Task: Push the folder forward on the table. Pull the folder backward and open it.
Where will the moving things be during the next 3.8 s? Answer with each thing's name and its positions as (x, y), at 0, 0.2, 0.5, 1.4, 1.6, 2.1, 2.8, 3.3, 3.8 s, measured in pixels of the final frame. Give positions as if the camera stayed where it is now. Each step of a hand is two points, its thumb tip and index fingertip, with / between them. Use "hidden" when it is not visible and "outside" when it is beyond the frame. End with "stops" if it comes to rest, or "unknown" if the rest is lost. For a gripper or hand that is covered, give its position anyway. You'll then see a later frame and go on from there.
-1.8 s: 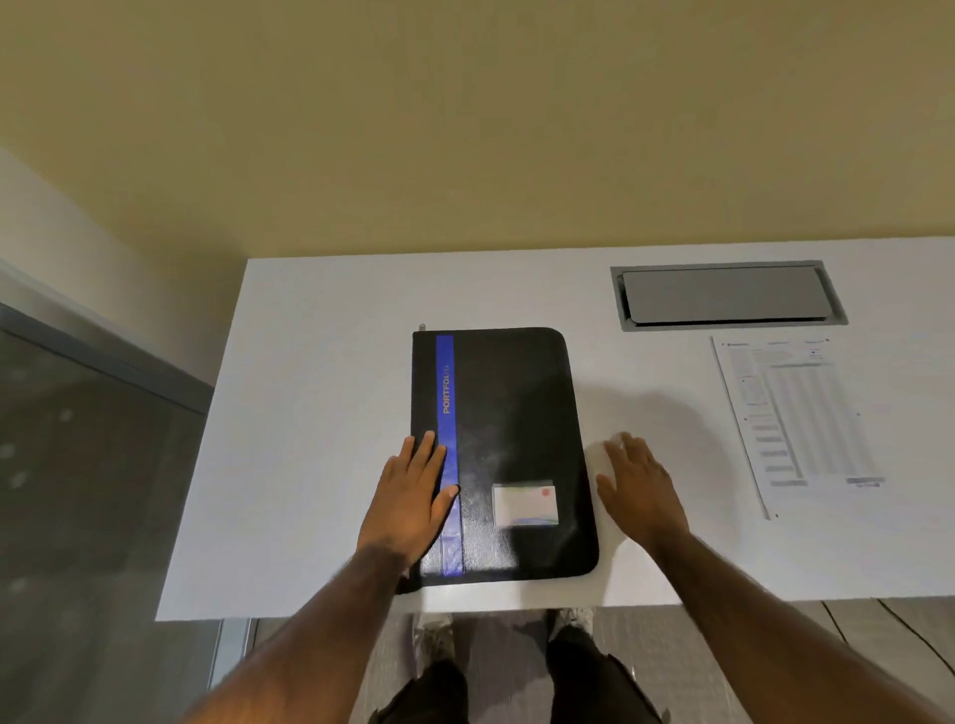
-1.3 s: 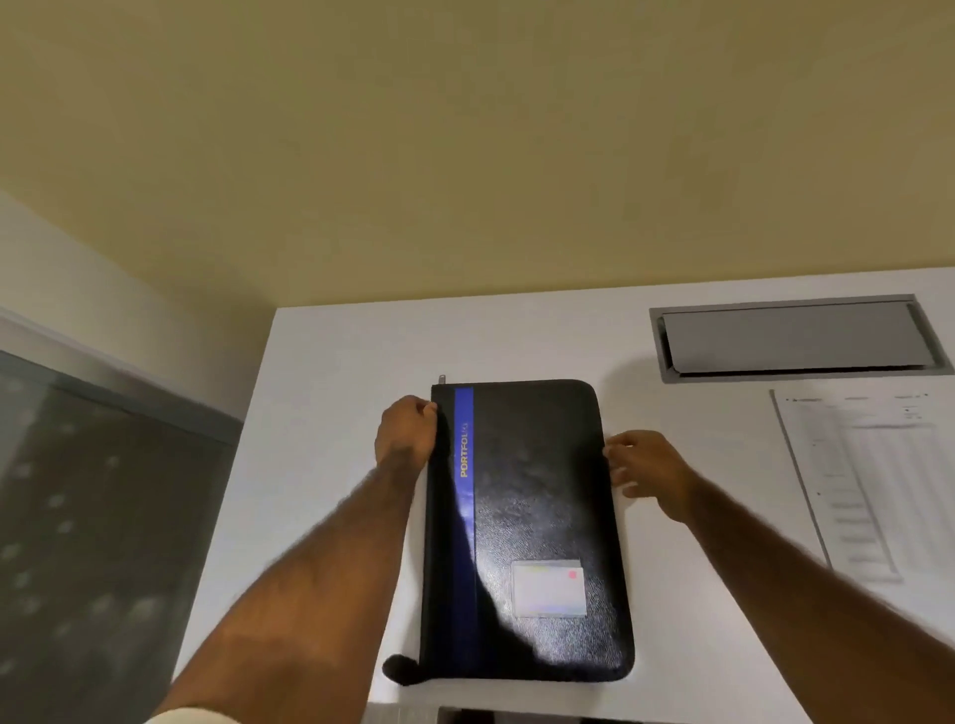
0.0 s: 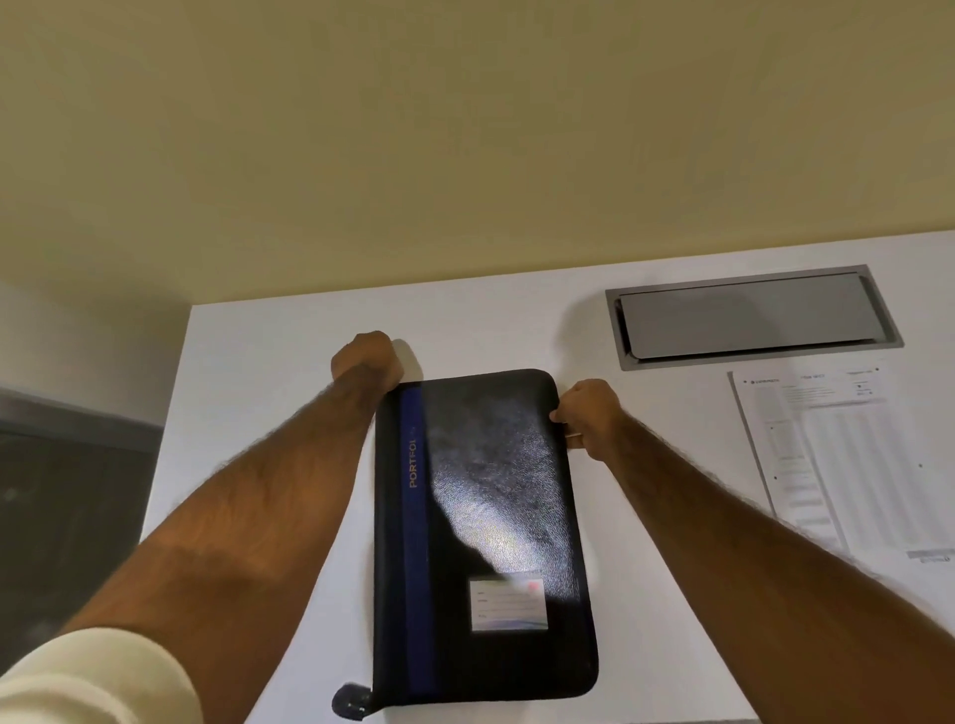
left hand: (389, 369)/(379, 361) (406, 369)/(398, 360) (450, 362)/(444, 351) (550, 376)/(537, 374) (525, 380)/(529, 376) (522, 376)/(526, 374) (524, 376)/(528, 374) (540, 407)/(515, 371) (541, 703)/(471, 590)
right hand: (555, 422)/(556, 410) (567, 424)/(562, 409) (566, 419)/(561, 409) (552, 414)/(557, 412) (578, 393)/(571, 391) (566, 393)/(551, 393) (596, 443)/(582, 450) (612, 511)/(599, 515) (601, 502)/(596, 499)

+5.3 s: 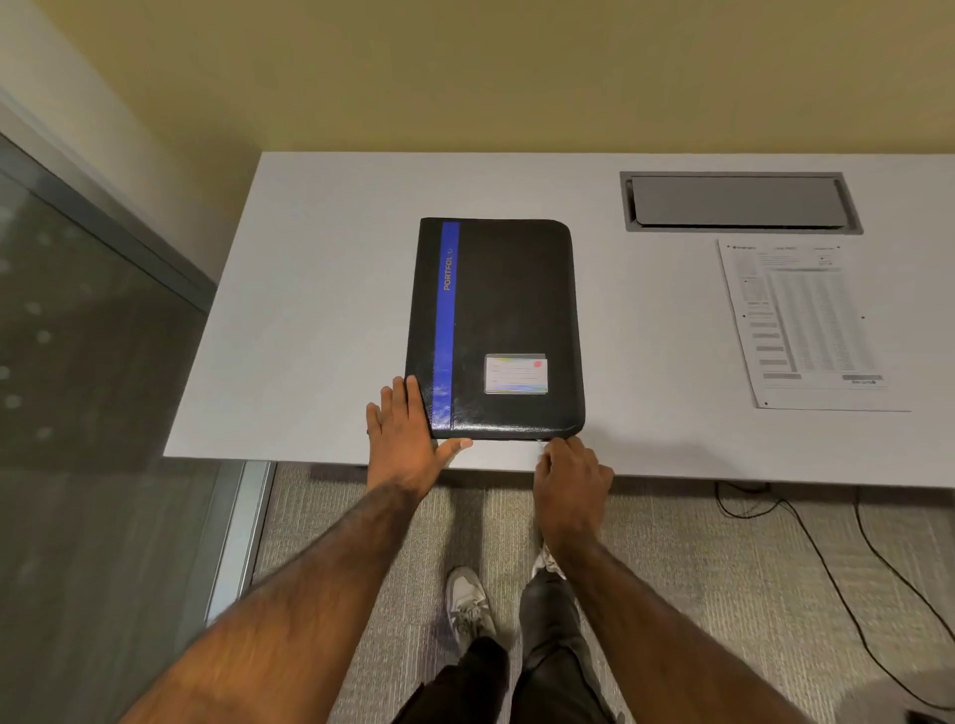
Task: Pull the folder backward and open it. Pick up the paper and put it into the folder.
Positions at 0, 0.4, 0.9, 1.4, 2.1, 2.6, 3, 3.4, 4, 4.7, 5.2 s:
black zippered folder with blue stripe: (497, 325) (491, 324) (494, 323) (493, 325) (468, 312) (411, 301) (408, 308) (404, 323) (400, 330) (402, 315) (448, 306)
left hand: (469, 433)/(406, 381) (476, 457)/(431, 407) (496, 454)/(475, 455) (430, 447)/(417, 455) (431, 434)/(366, 376) (301, 289)/(293, 249) (208, 329)/(203, 280) (246, 345)/(204, 335) (349, 357)/(313, 324) (446, 318)/(419, 283) (760, 351)/(737, 279)
right hand: (542, 455)/(543, 455) (504, 452)/(507, 454) (569, 408)/(571, 415) (565, 407)/(572, 403) (519, 363)/(529, 363) (310, 389)/(316, 322) (507, 405)/(515, 347) (541, 405)/(550, 353) (499, 377)/(554, 345) (593, 361)/(609, 335) (846, 315)/(853, 290)

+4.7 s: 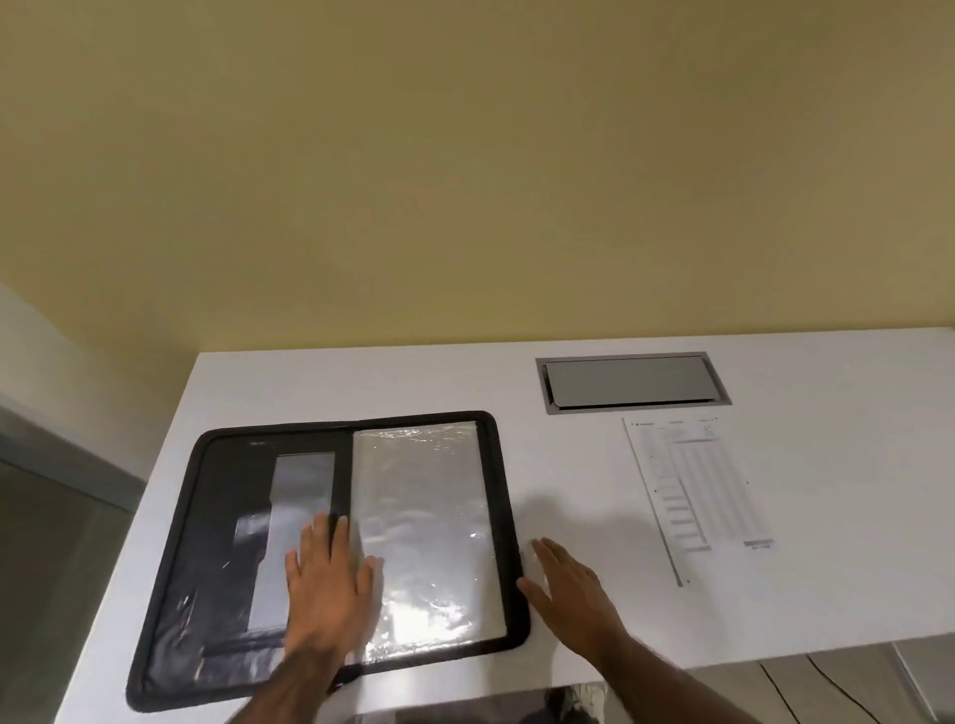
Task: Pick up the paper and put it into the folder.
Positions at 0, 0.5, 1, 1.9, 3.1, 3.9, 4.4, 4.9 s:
printed white paper sheets: (701, 496) (701, 496) (700, 494) (710, 490) (743, 434) (750, 437) (734, 442) (719, 437)
left hand: (386, 549)/(357, 509) (672, 535)/(641, 466) (681, 548)/(652, 475) (672, 553)/(649, 478) (716, 438)/(726, 417) (732, 422)/(725, 408) (717, 435)/(716, 417) (695, 427)/(692, 413)
right hand: (529, 575)/(541, 537) (731, 492)/(732, 464) (724, 451)/(716, 414) (748, 467)/(738, 453) (785, 452)/(792, 435) (795, 456)/(778, 430) (787, 463)/(766, 442) (770, 459)/(757, 437)

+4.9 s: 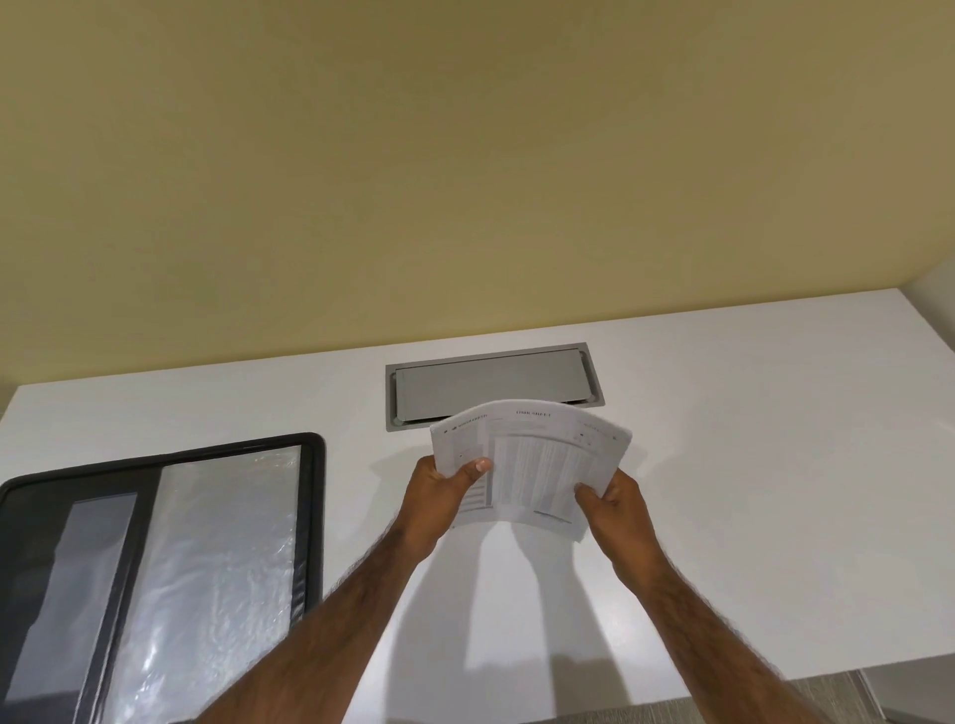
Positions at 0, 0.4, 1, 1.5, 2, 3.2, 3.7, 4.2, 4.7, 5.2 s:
printed white paper sheets: (530, 464) (398, 459) (245, 413) (226, 374) (169, 347) (166, 387) (180, 394) (179, 394) (191, 411) (206, 437)
left hand: (484, 460)/(482, 442) (350, 441)/(356, 416) (169, 502)/(175, 467) (182, 485)/(189, 477) (173, 486)/(193, 479) (229, 453)/(233, 458) (240, 453)/(242, 459) (239, 446)/(250, 446) (221, 427)/(234, 430) (225, 440)/(231, 445)
right hand: (582, 491)/(568, 465) (469, 494)/(454, 483) (295, 436)/(290, 433) (277, 391)/(280, 394) (242, 356)/(241, 366) (228, 398)/(229, 403) (233, 404)/(248, 407) (237, 407)/(235, 409) (250, 431)/(248, 430) (244, 408)/(254, 414)

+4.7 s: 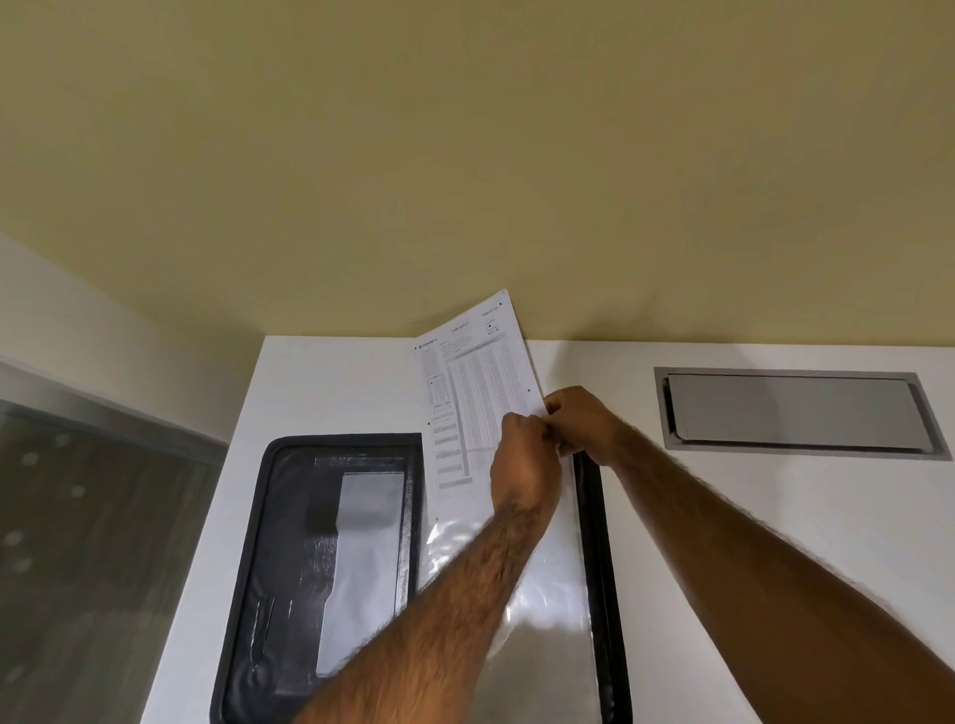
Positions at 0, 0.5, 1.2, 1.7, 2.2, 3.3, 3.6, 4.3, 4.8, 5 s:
printed white paper sheets: (482, 403) (486, 430) (496, 461) (504, 466) (506, 493) (511, 575) (516, 566) (517, 575) stops
left hand: (536, 433)/(547, 437) (538, 447)/(543, 454) (541, 433)/(549, 437) (513, 389)/(503, 366) (510, 387)/(497, 399) (501, 459)/(497, 442) (503, 461)/(498, 439) (483, 460)/(484, 453) (459, 494)/(431, 463) (482, 531)/(439, 493)
right hand: (545, 435)/(547, 435) (532, 406)/(533, 411) (558, 429)/(557, 442) (573, 472)/(572, 469) (568, 460)/(559, 452) (563, 456)/(558, 454) (561, 440)/(555, 440) (553, 453)/(542, 444) (591, 470)/(583, 470) (607, 498)/(601, 493)

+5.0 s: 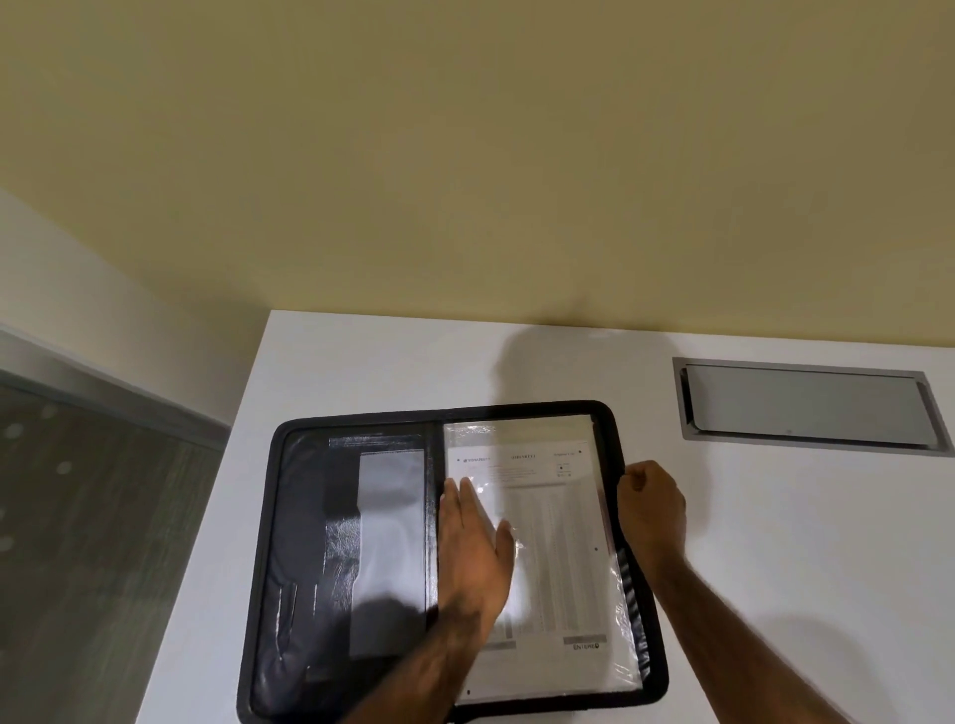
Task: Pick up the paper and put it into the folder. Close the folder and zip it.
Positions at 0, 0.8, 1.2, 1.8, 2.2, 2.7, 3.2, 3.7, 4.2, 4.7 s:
black zippered folder with blue stripe: (442, 560) (441, 559) (436, 567) (475, 671) (588, 720) (567, 595) (554, 580) stops
left hand: (503, 517)/(458, 478) (281, 549)/(257, 548) (235, 509)/(254, 525) (229, 629)/(324, 542) outside/(509, 626) (531, 711)/(496, 626) (482, 708)/(477, 636) outside/(445, 700) outside outside
right hand: (628, 486)/(622, 481) (614, 552)/(632, 521) (600, 557)/(621, 534) (463, 685)/(470, 601) outside/(540, 648) (666, 663)/(647, 648) (626, 683)/(632, 642) outside outside (465, 714)/(480, 720)

